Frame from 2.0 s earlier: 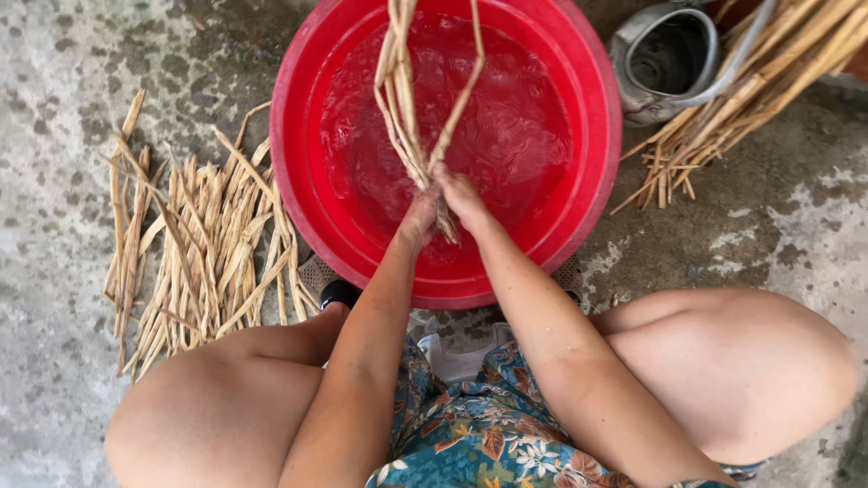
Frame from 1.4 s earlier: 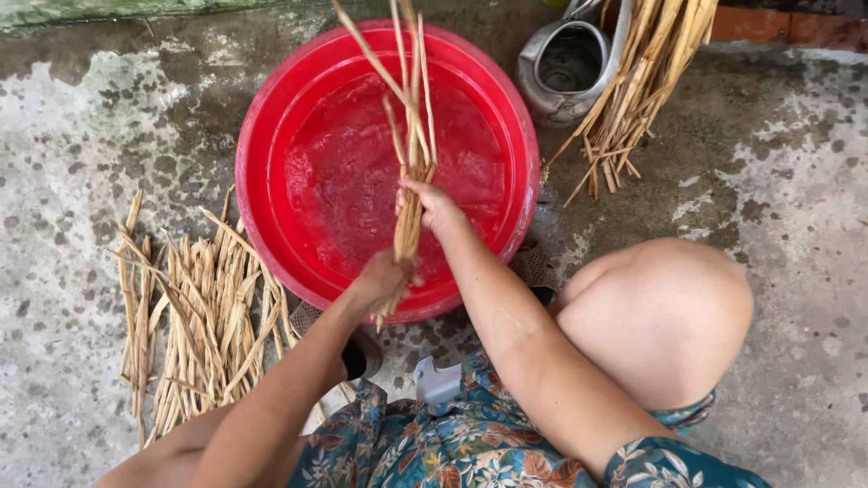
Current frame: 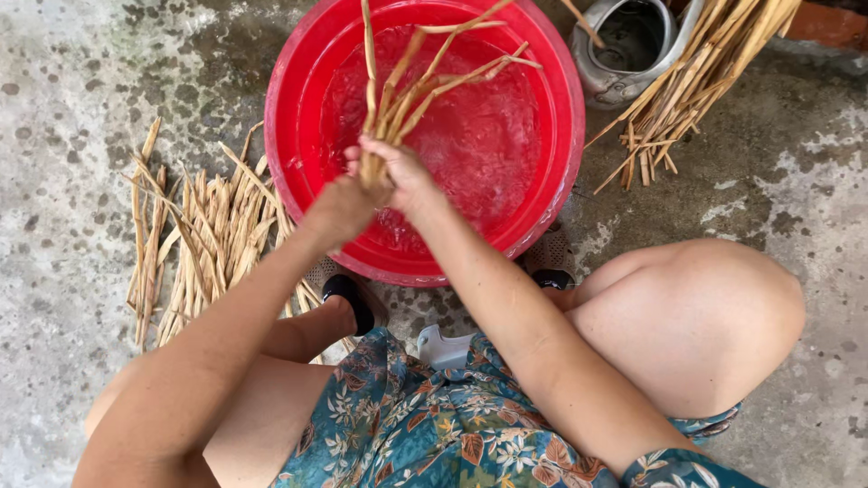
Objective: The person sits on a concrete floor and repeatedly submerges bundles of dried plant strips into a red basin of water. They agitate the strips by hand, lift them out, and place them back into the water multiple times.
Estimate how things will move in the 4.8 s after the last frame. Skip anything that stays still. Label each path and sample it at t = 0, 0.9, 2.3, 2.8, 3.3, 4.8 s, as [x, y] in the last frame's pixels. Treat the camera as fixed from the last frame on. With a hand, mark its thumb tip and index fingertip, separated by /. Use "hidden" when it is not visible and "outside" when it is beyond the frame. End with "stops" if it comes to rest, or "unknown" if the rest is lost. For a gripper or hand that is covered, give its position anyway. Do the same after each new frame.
small bundle of dried plant strips: [387, 122] [422, 141] [411, 131] [253, 137] [355, 74] [450, 131]
left hand: [381, 195]/[371, 207] [416, 245]/[409, 245] [397, 212]/[372, 216] [143, 170]/[154, 176] [334, 156]/[341, 150] [445, 159]/[467, 166]
right hand: [367, 138]/[363, 141] [405, 142]/[403, 143] [388, 127]/[388, 133] [529, 145]/[523, 140] [496, 149]/[501, 154] [452, 154]/[451, 159]

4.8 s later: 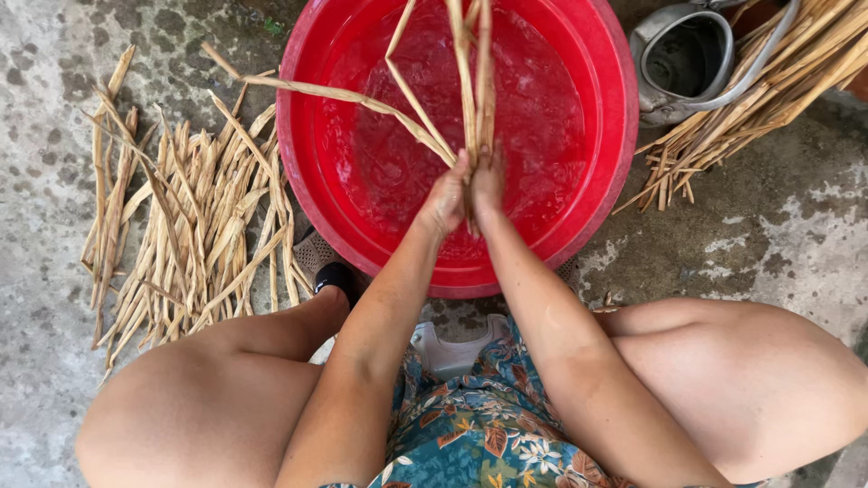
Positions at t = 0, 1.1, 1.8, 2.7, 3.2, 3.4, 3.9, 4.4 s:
small bundle of dried plant strips: [468, 115] [429, 97] [443, 105] [531, 115] [499, 84] [543, 43] [525, 50] [531, 59]
left hand: [458, 145]/[478, 155] [449, 149]/[466, 159] [454, 202]/[443, 204] [478, 184]/[454, 177] [427, 139]/[396, 120] [366, 92]/[346, 72] [516, 159]/[488, 161] [444, 145]/[439, 121]
right hand: [467, 142]/[463, 145] [451, 152]/[441, 158] [442, 168]/[461, 154] [567, 74]/[536, 87] outside/[592, 7] outside [503, 57]/[503, 50] [643, 15]/[576, 24]

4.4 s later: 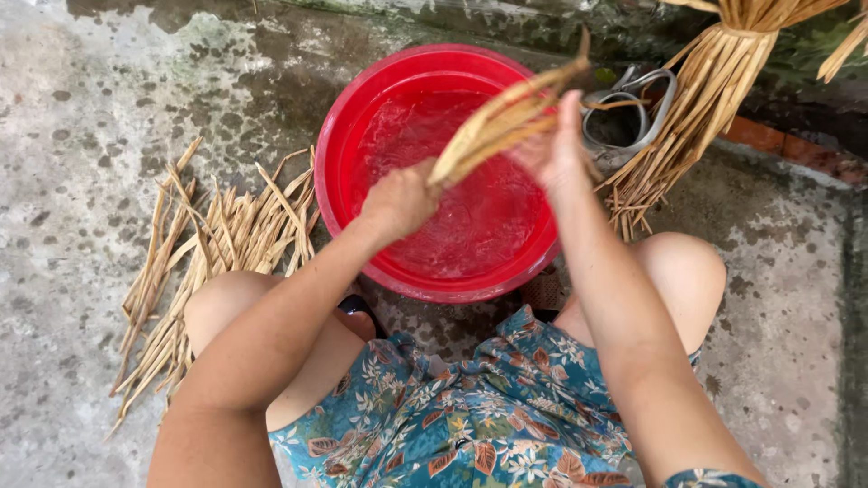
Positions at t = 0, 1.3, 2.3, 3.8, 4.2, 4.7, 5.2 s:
small bundle of dried plant strips: [499, 122] [512, 153] [471, 134] [533, 136] [517, 130] [534, 162] [511, 133]
left hand: [440, 185]/[436, 172] [483, 209]/[461, 188] [470, 112]/[481, 119] [488, 162]/[481, 164] [509, 140]/[514, 146] [512, 190]/[502, 191] [509, 153]/[505, 159]
right hand: [574, 95]/[531, 108] [506, 129]/[505, 134] [488, 113]/[474, 111] [747, 79]/[712, 68] [513, 125]/[501, 113] [656, 80]/[635, 90] [499, 125]/[494, 115]

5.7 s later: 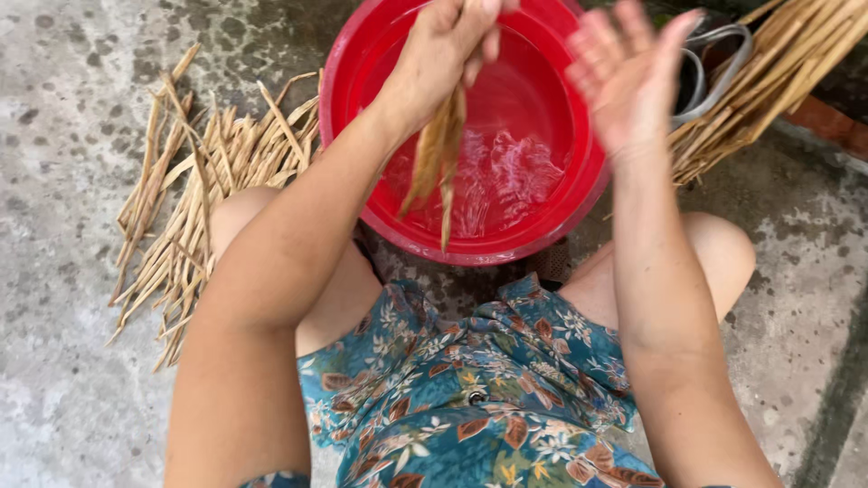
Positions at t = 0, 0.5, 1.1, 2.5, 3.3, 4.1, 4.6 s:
small bundle of dried plant strips: [450, 68] [534, 71] [522, 63] [446, 36] [498, 59] [492, 71] [491, 69]
right hand: [684, 27]/[624, 9] [517, 72]/[507, 58] [545, 53]/[518, 61] [555, 111]/[553, 106] [501, 98]/[511, 80] [497, 114]/[511, 78] [495, 120]/[504, 67]

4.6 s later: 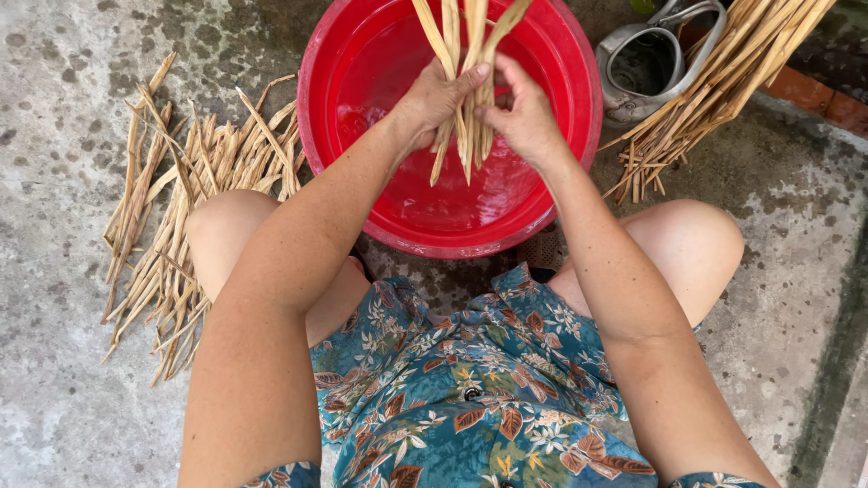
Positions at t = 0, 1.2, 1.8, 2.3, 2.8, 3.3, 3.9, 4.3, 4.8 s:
small bundle of dried plant strips: [468, 61] [414, 126] [523, 109] [514, 107] [489, 124] [499, 140] [429, 130] [485, 98] [448, 135]
left hand: [486, 69]/[482, 65] [461, 201]/[461, 206] [494, 171]/[487, 166] [505, 194]/[498, 196] [469, 208]/[465, 198] [442, 184]/[421, 195] [374, 70]/[386, 76] [399, 142]/[396, 147] [437, 167]/[423, 177]
right hand: [476, 112]/[481, 58] [429, 184]/[439, 166] [541, 80]/[520, 85] [514, 111]/[500, 118] [446, 176]/[447, 184] [440, 211]/[448, 218] [473, 169]/[471, 157] [493, 160]/[495, 161] [479, 198]/[473, 197]

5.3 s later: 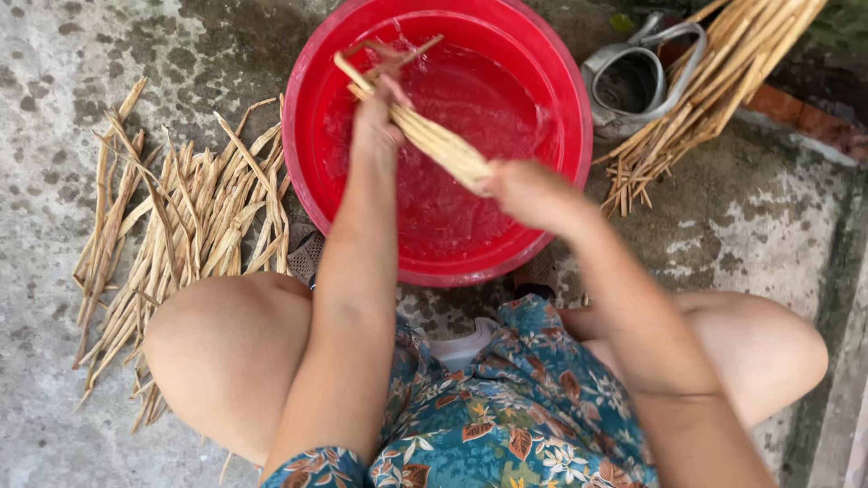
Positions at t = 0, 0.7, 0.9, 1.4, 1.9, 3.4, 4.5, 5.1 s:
small bundle of dried plant strips: [427, 136] [441, 98] [449, 89] [416, 125] [448, 94] [663, 213] stops
left hand: [386, 78]/[395, 77] [330, 97]/[337, 115] [378, 150]/[384, 158] [445, 177]/[450, 195] [359, 69]/[402, 64] [189, 24]/[201, 19] [324, 229]/[285, 225] [297, 251]/[280, 244]
right hand: [488, 185]/[493, 195] [536, 142]/[534, 140] [481, 183]/[474, 179] [475, 195]/[464, 193] [567, 147]/[576, 159] [609, 281]/[611, 279] [613, 146]/[600, 118] [608, 143]/[601, 115]

